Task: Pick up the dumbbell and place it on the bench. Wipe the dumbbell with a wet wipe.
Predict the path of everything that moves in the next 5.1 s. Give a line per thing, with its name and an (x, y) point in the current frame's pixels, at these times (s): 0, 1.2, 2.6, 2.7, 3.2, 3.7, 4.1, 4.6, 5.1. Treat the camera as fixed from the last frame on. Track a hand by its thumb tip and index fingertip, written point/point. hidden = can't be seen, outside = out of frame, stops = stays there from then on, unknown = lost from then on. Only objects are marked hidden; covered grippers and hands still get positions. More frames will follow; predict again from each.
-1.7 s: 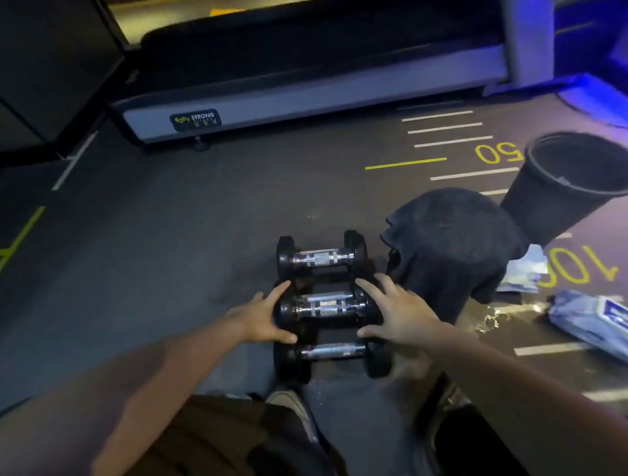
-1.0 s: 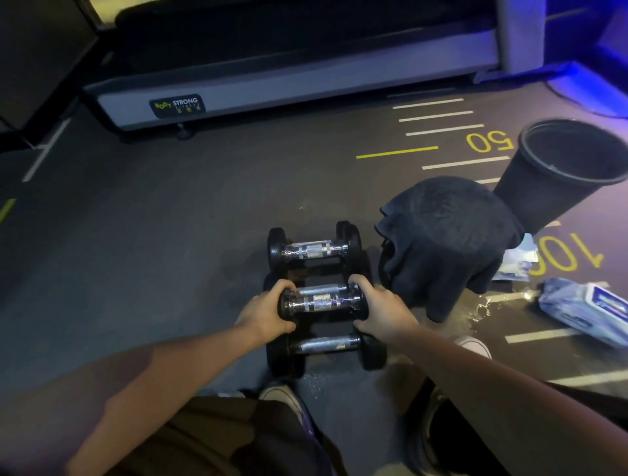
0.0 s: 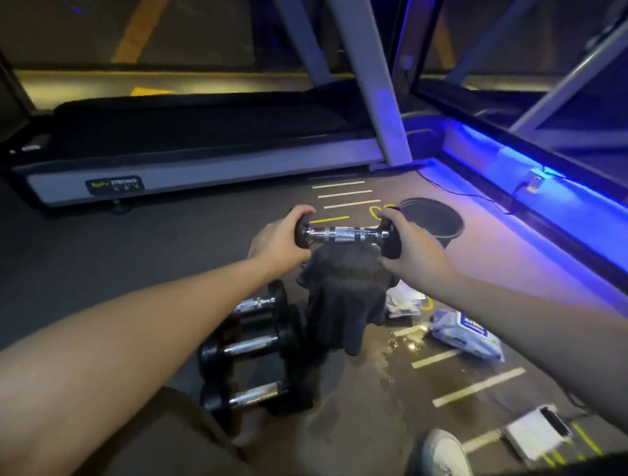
black dumbbell with chrome handle: (345, 235) (364, 239) (371, 233) (371, 233) (369, 236) (365, 240) stops
white wet wipe: (406, 294) (406, 294) (414, 278) (414, 276) (432, 243) (381, 213) (348, 232) (347, 243) (343, 249)
left hand: (308, 255)/(315, 214) (338, 254)/(342, 221) (361, 251)/(351, 205) (362, 251)/(350, 205) (352, 268)/(351, 204) (340, 274)/(340, 198) (337, 273)/(337, 201) (340, 275)/(340, 206) (339, 276)/(339, 209)
right hand: (379, 259)/(380, 213) (392, 269)/(403, 216) (387, 292)/(395, 275) (391, 289)/(397, 271) (430, 268)/(433, 237) (386, 249)/(385, 207) (344, 253)/(344, 221) (353, 239)/(350, 233) (335, 252)/(338, 235)

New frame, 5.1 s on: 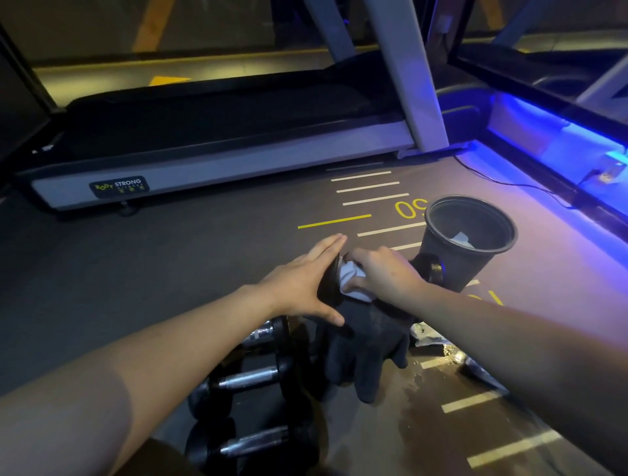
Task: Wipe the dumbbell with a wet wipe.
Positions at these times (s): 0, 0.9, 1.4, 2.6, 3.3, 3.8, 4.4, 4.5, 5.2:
white wet wipe: (353, 279) (351, 281) (347, 273) (374, 279) (383, 280) (368, 275) (354, 274) (361, 276) (399, 284)
left hand: (343, 325)/(345, 232) (349, 309)/(345, 233) (348, 307)/(344, 236) (345, 300)/(352, 239) (341, 299)/(346, 238) stops
right hand: (341, 286)/(346, 260) (335, 280)/(346, 269) (347, 275)/(350, 263) (369, 286)/(382, 270) (377, 286)/(396, 271) (362, 284)/(380, 270) (356, 283)/(369, 277) (363, 284)/(378, 275) (384, 295)/(391, 265)

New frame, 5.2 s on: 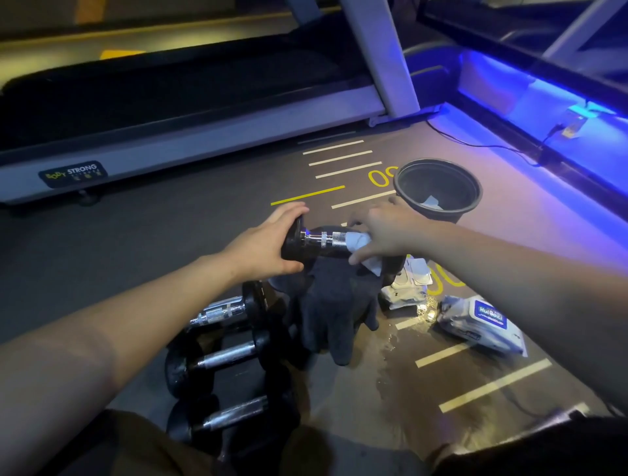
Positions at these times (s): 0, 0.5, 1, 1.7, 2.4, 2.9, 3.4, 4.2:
white wet wipe: (362, 248) (371, 255) (372, 258) (372, 257) (370, 254) (362, 251) (347, 250) (336, 247)
right hand: (348, 261)/(356, 231) (364, 257)/(375, 242) (364, 262)/(376, 238) (364, 258)/(374, 238) (364, 256)/(361, 230) (359, 258)/(371, 239) (345, 253)/(354, 236) (330, 259)/(341, 233)

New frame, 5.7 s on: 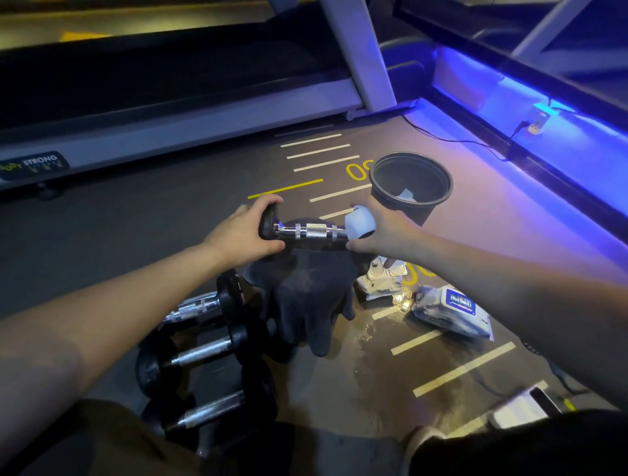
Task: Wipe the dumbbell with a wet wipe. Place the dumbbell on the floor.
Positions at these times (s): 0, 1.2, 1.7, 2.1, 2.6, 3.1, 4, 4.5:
black dumbbell with chrome handle: (316, 232) (420, 241) (433, 305) (427, 332) (433, 325) (441, 311) (446, 307) (446, 307)
white wet wipe: (359, 223) (478, 248) (482, 314) (470, 338) (474, 332) (479, 316) (440, 281) (360, 192)
left hand: (284, 243)/(282, 199) (395, 251)/(403, 208) (415, 307)/(425, 274) (410, 332)/(417, 301) (415, 319)/(429, 292) (428, 311)/(431, 278) (420, 285)/(418, 244) (305, 230)/(312, 166)
right hand: (350, 245)/(352, 205) (473, 270)/(475, 228) (476, 331)/(481, 297) (464, 352)/(470, 321) (467, 340)/(479, 315) (474, 322)/(487, 299) (428, 289)/(440, 261) (351, 215)/(355, 169)

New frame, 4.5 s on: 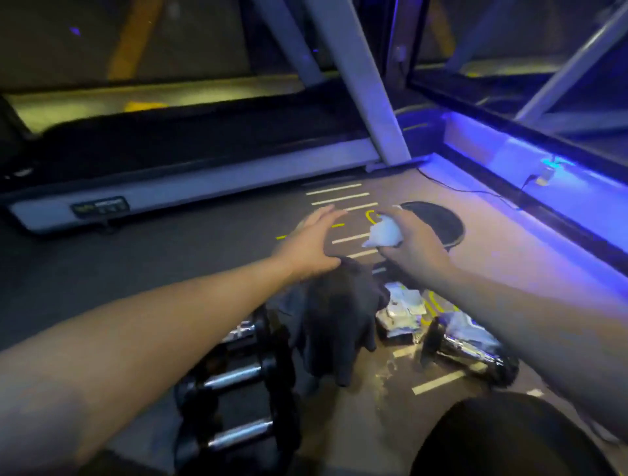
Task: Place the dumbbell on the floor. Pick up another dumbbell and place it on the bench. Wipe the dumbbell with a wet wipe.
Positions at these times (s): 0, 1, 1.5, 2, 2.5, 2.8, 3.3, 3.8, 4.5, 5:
black dumbbell with chrome handle: (233, 332) (220, 331) (223, 333) (222, 279) (338, 248) (346, 259) (345, 265) stops
white wet wipe: (383, 233) (250, 318) (250, 323) (251, 269) (375, 243) (381, 252) (381, 262) (381, 264) (377, 264) (331, 255)
left hand: (338, 262)/(343, 211) (200, 352)/(201, 312) (194, 347)/(201, 330) (186, 293)/(193, 271) (303, 255)/(309, 232) (313, 268)/(317, 244) (320, 281)/(314, 239) (317, 291)/(313, 239) stops
right hand: (375, 251)/(378, 215) (253, 329)/(245, 304) (255, 332)/(247, 313) (257, 281)/(248, 257) (374, 259)/(371, 222) (381, 267)/(376, 238) (379, 278)/(374, 248) (366, 275)/(377, 241) (379, 272)/(380, 253) (325, 263)/(325, 246)

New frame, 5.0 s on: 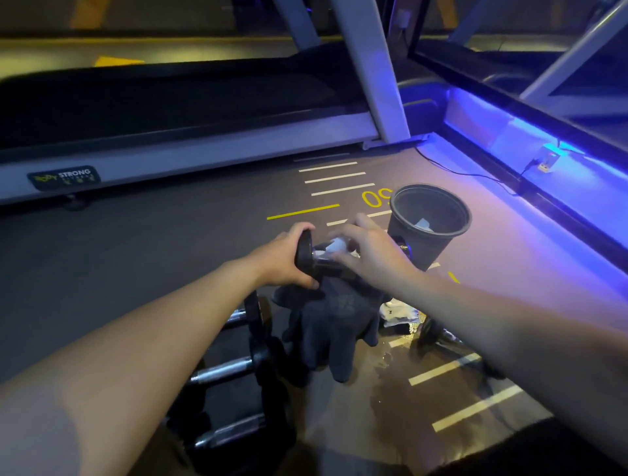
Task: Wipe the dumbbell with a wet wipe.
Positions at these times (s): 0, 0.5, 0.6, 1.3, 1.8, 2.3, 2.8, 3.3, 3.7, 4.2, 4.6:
white wet wipe: (336, 247) (323, 256) (323, 255) (323, 256) (321, 260) stops
right hand: (330, 255)/(329, 236) (317, 271)/(319, 251) (316, 271)/(318, 251) (316, 274)/(312, 247) (322, 270)/(326, 262) (319, 270)/(323, 260) (319, 265)/(322, 251) (318, 262)/(321, 252) (326, 276)/(332, 267) (322, 270)/(325, 260) (319, 268)/(323, 257)

